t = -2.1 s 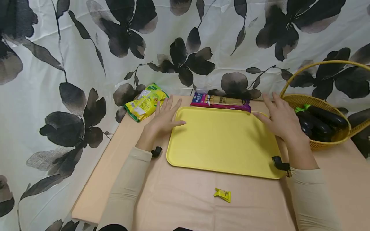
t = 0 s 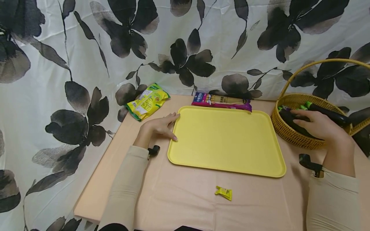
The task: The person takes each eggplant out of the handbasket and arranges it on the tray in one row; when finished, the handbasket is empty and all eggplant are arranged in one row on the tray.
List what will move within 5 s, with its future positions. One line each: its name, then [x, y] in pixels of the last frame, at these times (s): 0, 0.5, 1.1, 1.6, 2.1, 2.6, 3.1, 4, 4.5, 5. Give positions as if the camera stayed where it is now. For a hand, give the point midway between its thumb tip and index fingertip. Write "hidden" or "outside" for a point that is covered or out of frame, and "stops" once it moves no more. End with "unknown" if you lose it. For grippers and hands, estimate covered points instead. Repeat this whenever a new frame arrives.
small dark eggplant with green stem: [299, 116] [290, 110] [254, 112] [228, 111] [210, 115] [197, 125] [191, 128] [187, 126] stops
right hand: [292, 115] [287, 109] [251, 103] [225, 107] [205, 111] [192, 123] [186, 124] [183, 121] [197, 112] [228, 105]

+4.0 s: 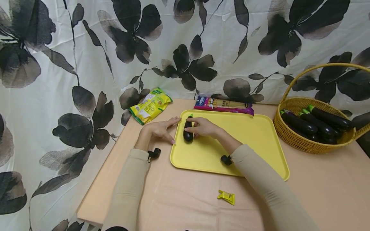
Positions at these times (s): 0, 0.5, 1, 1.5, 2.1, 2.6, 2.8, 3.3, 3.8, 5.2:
small dark eggplant with green stem: [299, 123] [299, 123] [299, 123] [299, 123] [299, 123] [299, 123] [299, 123] [297, 124] [297, 124] [285, 113]
right hand: [184, 125] [198, 115] [229, 109] [255, 103] [284, 101] [295, 108] [296, 111] [297, 116] [296, 119] [282, 107]

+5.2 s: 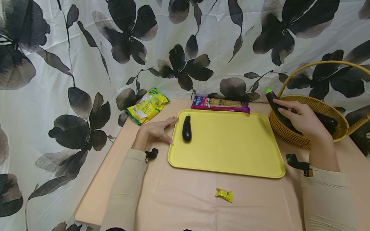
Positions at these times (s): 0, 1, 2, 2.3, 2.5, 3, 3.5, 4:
small dark eggplant with green stem: [279, 109] [231, 120] [206, 127] [204, 128] [204, 129] [201, 130] [197, 130] [195, 130]
right hand: [277, 104] [227, 117] [201, 124] [199, 126] [199, 126] [196, 127] [193, 128] [192, 128]

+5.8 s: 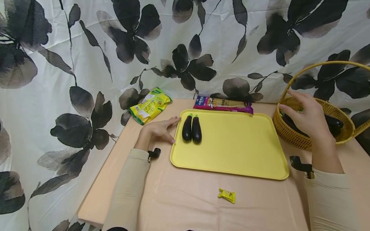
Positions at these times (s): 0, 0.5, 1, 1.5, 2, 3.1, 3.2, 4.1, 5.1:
plump purple eggplant with green stem: [328, 120] [328, 120] [328, 120] [319, 116] [319, 117] [309, 113] [310, 111] [278, 112] [248, 119]
right hand: [285, 97] [298, 100] [305, 102] [309, 111] [309, 116] [311, 108] [310, 107] [276, 106] [243, 116]

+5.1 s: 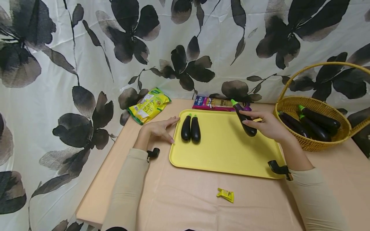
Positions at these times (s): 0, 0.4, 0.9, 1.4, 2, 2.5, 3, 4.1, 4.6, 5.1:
plump purple eggplant with green stem: [245, 119] [235, 121] [221, 127] [213, 130] [208, 133] stops
right hand: [242, 117] [232, 120] [217, 127] [208, 128] [203, 130] [201, 130] [206, 123] [269, 95] [286, 97] [293, 103]

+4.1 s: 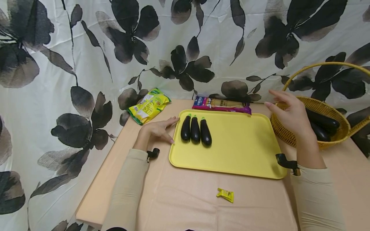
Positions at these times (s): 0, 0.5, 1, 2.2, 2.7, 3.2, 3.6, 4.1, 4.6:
long purple eggplant with dark stem: [295, 125] [295, 125] [295, 125] [295, 123] [295, 123] [301, 114] [294, 107] [275, 107] [256, 115]
right hand: [269, 95] [285, 98] [292, 103] [293, 116] [294, 117] [303, 102] [297, 95] [276, 97] [254, 103]

